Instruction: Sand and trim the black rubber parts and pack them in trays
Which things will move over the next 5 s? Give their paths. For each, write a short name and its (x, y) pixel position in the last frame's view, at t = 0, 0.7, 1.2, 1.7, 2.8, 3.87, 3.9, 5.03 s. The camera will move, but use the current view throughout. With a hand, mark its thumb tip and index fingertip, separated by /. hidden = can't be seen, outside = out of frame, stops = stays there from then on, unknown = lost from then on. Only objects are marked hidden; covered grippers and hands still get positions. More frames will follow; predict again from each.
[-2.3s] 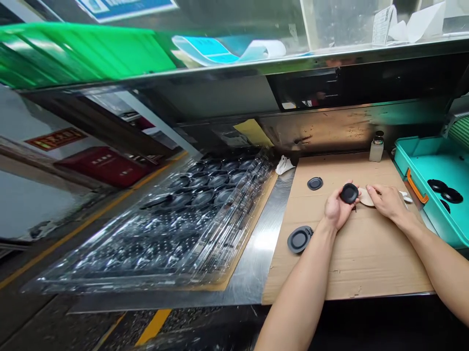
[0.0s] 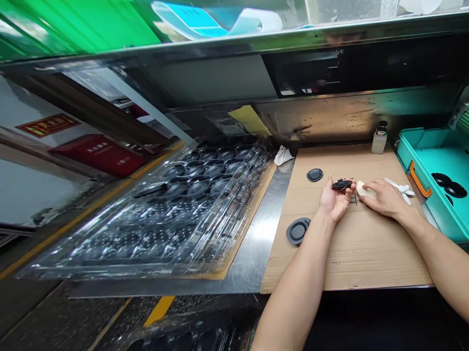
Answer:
black round rubber cap: (341, 184) (359, 196) (361, 199) (359, 200) (360, 198) (311, 234) (303, 233) outside
stack of black rubber caps: (298, 231) (298, 231) (298, 231) (298, 231) (298, 231) hidden hidden outside
left hand: (331, 178)/(348, 176) (349, 175)/(366, 192) (356, 177)/(367, 200) (353, 177)/(366, 198) (353, 178)/(367, 199) (322, 237)/(312, 223) (316, 236)/(305, 225) outside/(381, 322)
right hand: (362, 196)/(363, 189) (370, 185)/(366, 187) (366, 191)/(366, 197) (365, 192)/(366, 198) (366, 191)/(367, 197) (383, 177)/(386, 167) (383, 176)/(385, 167) outside

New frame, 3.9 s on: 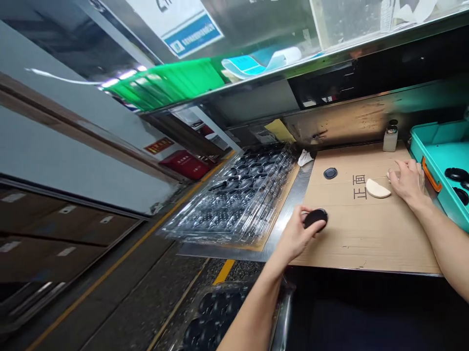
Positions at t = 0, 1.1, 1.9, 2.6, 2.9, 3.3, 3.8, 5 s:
black round rubber cap: (316, 218) (375, 327) (357, 317) (358, 341) (356, 330) (354, 328) (352, 328) (353, 318)
stack of black rubber caps: hidden (373, 333) (359, 323) (360, 347) (357, 335) (356, 333) (353, 335) (355, 324)
orange air blow gun: hidden outside outside (407, 346) (392, 334) (390, 336) (396, 328) (389, 321)
left hand: (325, 220)/(318, 212) (371, 334)/(383, 302) (366, 319)/(366, 306) outside/(368, 330) (365, 345)/(365, 320) (362, 336)/(364, 319) (356, 320)/(359, 316) (356, 313)/(362, 302)
right hand: (391, 172)/(394, 163) outside outside outside (395, 350)/(412, 343) (386, 344)/(403, 330) (396, 341)/(412, 334) (390, 339)/(406, 329)

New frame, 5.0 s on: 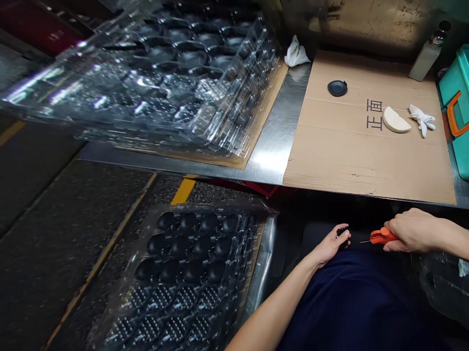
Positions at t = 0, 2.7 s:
black round rubber cap: (343, 235) (258, 239)
stack of black rubber caps: (344, 239) (257, 246)
left hand: (349, 231)/(349, 226) (245, 234)/(262, 225)
right hand: (385, 246)/(397, 240) (362, 205)/(361, 205)

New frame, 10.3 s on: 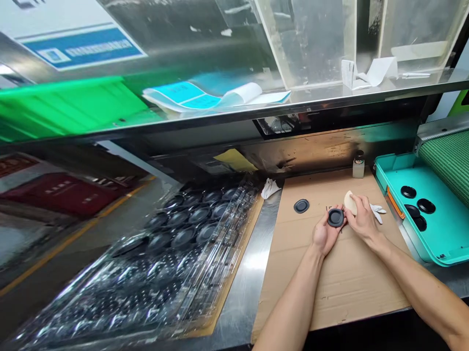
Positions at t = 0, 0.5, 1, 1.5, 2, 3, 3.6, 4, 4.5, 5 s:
cream half-round sponge: (350, 203) (341, 215) (340, 223) (347, 219) (334, 209) stops
small white knotted cloth: (377, 212) (377, 212) (377, 212) (377, 212) (359, 203) (355, 214) (346, 221) (350, 224) (355, 213) (357, 212)
black round rubber cap: (336, 217) (334, 218) (340, 216) (329, 213) (324, 220) (329, 222) (332, 223) (333, 223) (335, 225) (328, 221)
left hand: (328, 209)/(336, 205) (333, 209)/(340, 207) (333, 210)/(341, 207) (323, 205)/(328, 204) (314, 208)/(334, 213) (323, 214)/(341, 215) (324, 213)/(342, 216) (326, 213)/(344, 217) (326, 208)/(346, 215) (317, 206)/(339, 208)
right hand: (347, 212)/(347, 199) (342, 217)/(348, 214) (340, 223)/(344, 221) (342, 223)/(348, 223) (358, 204)/(356, 199) (349, 212)/(349, 212) (342, 216)/(342, 219) (343, 216)/(342, 219) (349, 212)/(346, 214) (354, 213)/(353, 213)

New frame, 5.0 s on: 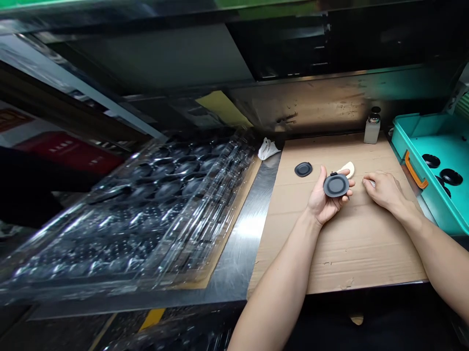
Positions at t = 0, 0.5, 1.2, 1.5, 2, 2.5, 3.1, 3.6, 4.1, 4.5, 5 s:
cream half-round sponge: (347, 169) (347, 169) (347, 169) (347, 169) (347, 169) (347, 169) (343, 178) (351, 176) (361, 173) (370, 171) (361, 165)
small white knotted cloth: (369, 181) (370, 182) (371, 181) (372, 183) (370, 182) (371, 183) (398, 195) stops
black round rubber cap: (336, 185) (342, 183) (327, 199) (326, 198) (327, 196) (311, 196) (300, 211) stops
black round rubber cap: hidden hidden hidden hidden hidden hidden outside outside (383, 129) (337, 176) (352, 177)
left hand: (324, 167)/(350, 170) (362, 188)/(325, 155) (328, 177)/(326, 178) (340, 204)/(336, 190) (318, 180)/(340, 182) (322, 198)/(317, 182) (317, 206)/(316, 186) outside (440, 138)/(412, 112) (363, 185)/(349, 166) (344, 165)/(352, 168)
right hand: (366, 180)/(364, 182) (367, 181)/(364, 182) (368, 180)/(365, 180) (367, 180)/(364, 181) (367, 180)/(364, 181) (366, 180)/(363, 180) (343, 186)/(339, 179) unknown

